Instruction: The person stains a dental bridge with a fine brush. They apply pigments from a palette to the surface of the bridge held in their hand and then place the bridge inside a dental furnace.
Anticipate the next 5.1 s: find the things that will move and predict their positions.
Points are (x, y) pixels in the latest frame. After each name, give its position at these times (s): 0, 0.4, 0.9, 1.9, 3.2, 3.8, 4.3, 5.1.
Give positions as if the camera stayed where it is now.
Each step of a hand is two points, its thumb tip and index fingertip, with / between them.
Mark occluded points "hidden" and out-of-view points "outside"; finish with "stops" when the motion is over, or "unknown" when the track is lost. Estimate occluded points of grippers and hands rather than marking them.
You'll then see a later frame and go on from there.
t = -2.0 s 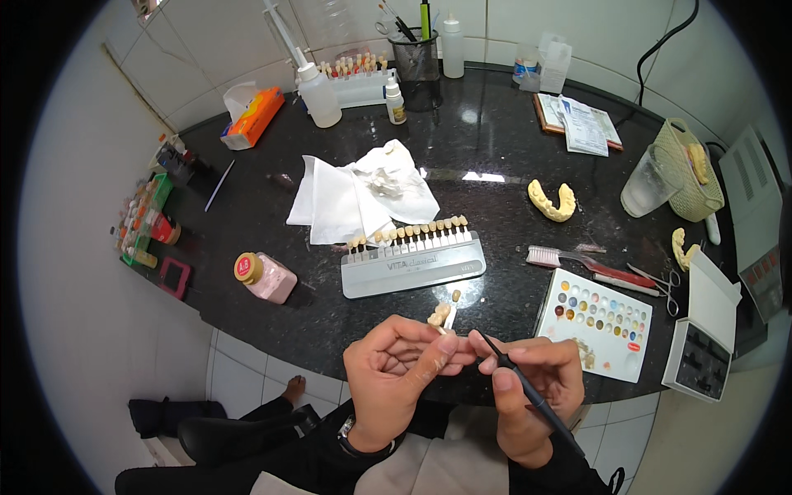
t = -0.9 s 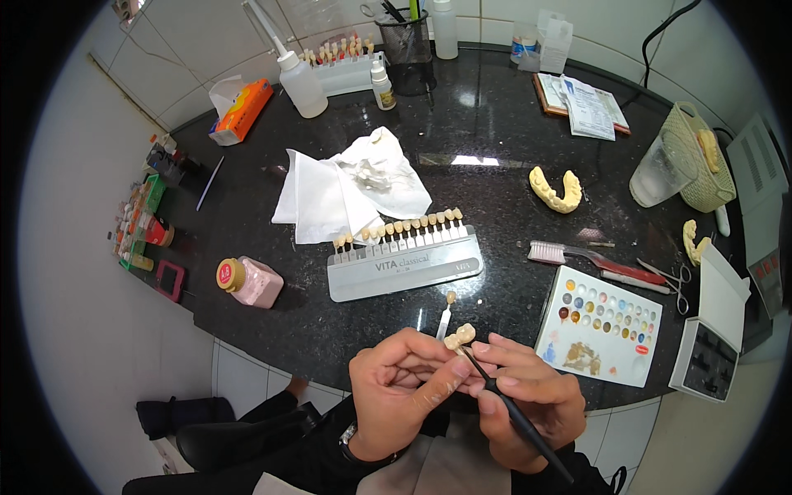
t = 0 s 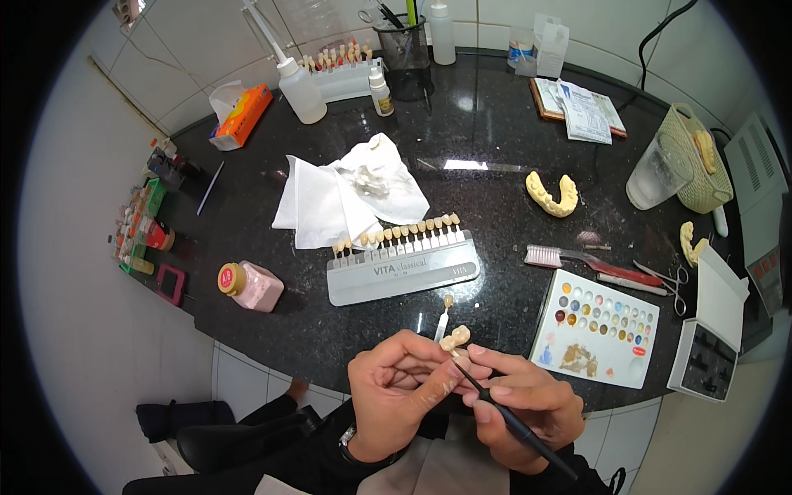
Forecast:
ivory dental bridge: (455, 338) hidden hidden hidden (458, 340) (455, 339) (484, 387) (498, 398)
fine black paintbrush: (516, 423) (518, 418) (519, 418) hidden (518, 419) (530, 415) (520, 464) (523, 469)

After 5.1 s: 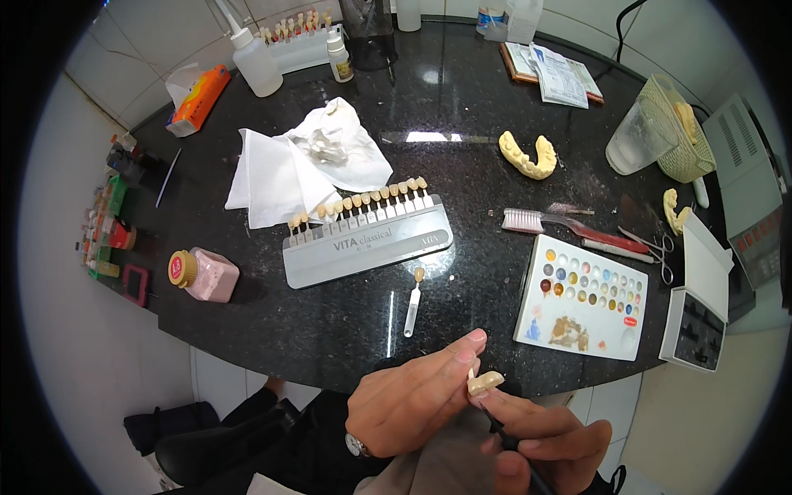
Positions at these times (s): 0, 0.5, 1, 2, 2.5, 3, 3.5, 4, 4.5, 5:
right hand: (482, 454)/(515, 436) (493, 460)/(534, 441) (492, 462)/(538, 442) (496, 461)/(540, 441) (493, 457)/(537, 436) (494, 462)/(539, 438) (495, 460)/(539, 437) (497, 460)/(540, 435) (502, 457)/(546, 434) (501, 454)/(545, 431)

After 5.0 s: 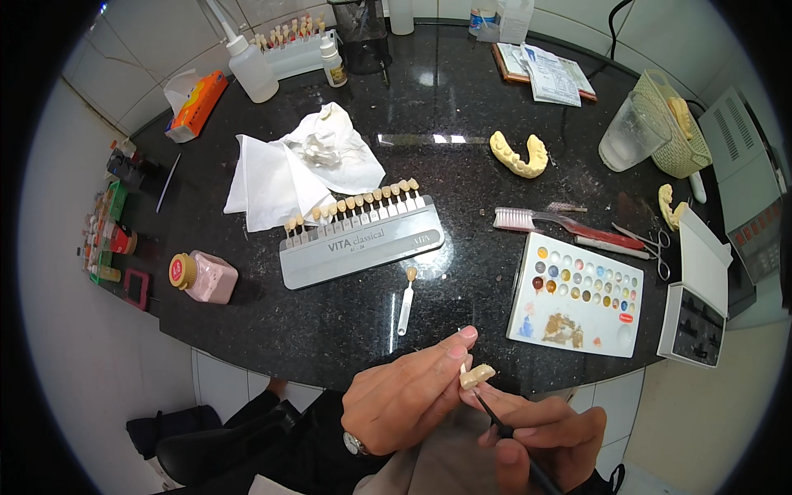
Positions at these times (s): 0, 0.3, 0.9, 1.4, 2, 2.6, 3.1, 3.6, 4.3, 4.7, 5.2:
ivory dental bridge: (476, 376) (478, 374) (479, 374) (479, 374) (479, 373) (480, 374) (478, 372) (454, 344) (412, 312) (211, 300) (99, 287)
fine black paintbrush: (519, 447) (516, 445) (521, 447) (519, 446) (519, 446) (520, 446) (523, 444) (561, 418) (598, 422) (671, 378) (665, 368)
left hand: (471, 370)/(459, 337) (469, 366)/(458, 339) (466, 365)/(459, 338) (467, 364)/(457, 343) (469, 366)/(457, 337) (471, 368)/(459, 337) (465, 364)/(458, 341) (452, 350)/(437, 340) (422, 334)/(419, 316) (225, 314)/(223, 293) (109, 305)/(108, 288)
right hand: (492, 451)/(535, 428) (489, 452)/(533, 430) (490, 456)/(536, 430) (491, 454)/(534, 429) (491, 455)/(533, 430) (490, 452)/(534, 429) (494, 450)/(535, 431) (540, 396)/(561, 371) (583, 381)/(604, 364) (669, 318)/(679, 315) (665, 313)/(670, 309)

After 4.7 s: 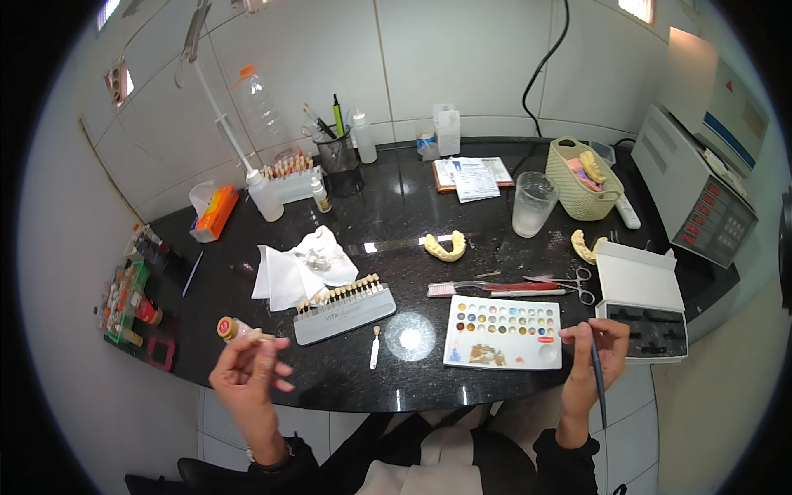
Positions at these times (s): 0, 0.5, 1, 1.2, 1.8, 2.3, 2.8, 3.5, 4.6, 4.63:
ivory dental bridge: (256, 335) (155, 327) (159, 340) (162, 344) (179, 327) stops
fine black paintbrush: (598, 371) (594, 367) (596, 369) (605, 378) (579, 313) (575, 312) (576, 290) (577, 315) stops
left hand: (265, 343)/(262, 334) (163, 341)/(160, 331) (166, 354)/(164, 342) (169, 354)/(168, 342) (187, 341)/(185, 330) stops
right hand: (583, 328)/(593, 323) (581, 326)/(588, 322) (578, 328)/(583, 325) (592, 339)/(594, 329) (590, 298)/(584, 285) (586, 293)/(577, 280) (583, 294)/(574, 278) (625, 303)/(629, 286) (623, 360)/(631, 347) (626, 355)/(632, 342)

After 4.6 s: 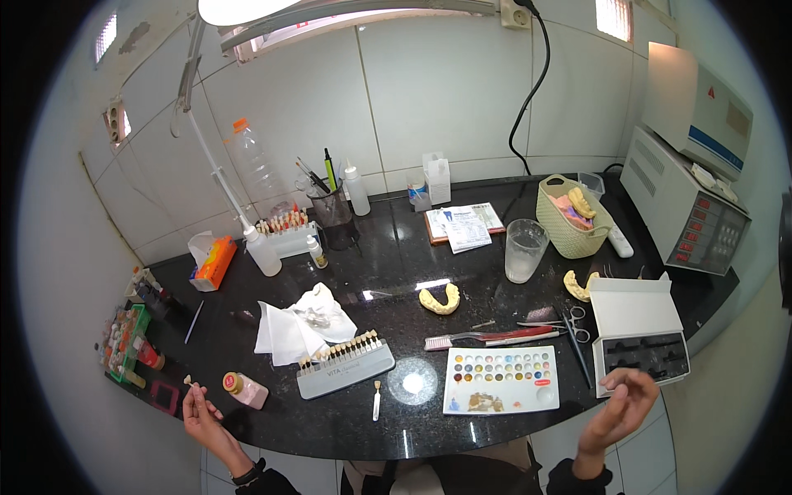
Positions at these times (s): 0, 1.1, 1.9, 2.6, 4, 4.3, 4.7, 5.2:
ivory dental bridge: (188, 380) (159, 418) (156, 447) (154, 451) (147, 466) (146, 470) hidden hidden
fine black paintbrush: (577, 349) (577, 349) (577, 349) (577, 349) (577, 349) (577, 349) (577, 349) (560, 346)
red toothbrush: (489, 337) (449, 321) (454, 314) stops
left hand: (194, 391)/(194, 385) (168, 428)/(167, 420) (165, 458)/(163, 448) (163, 461)/(163, 454) (156, 474)/(151, 465) (155, 476)/(150, 467) (158, 485)/(146, 472) outside/(179, 491)
right hand: (622, 388)/(628, 375) (494, 318)/(498, 312) (489, 316)/(488, 309) (429, 380)/(407, 373) (526, 452)/(523, 434) (564, 466)/(558, 434) (585, 361)/(588, 343) (561, 342)/(572, 340)

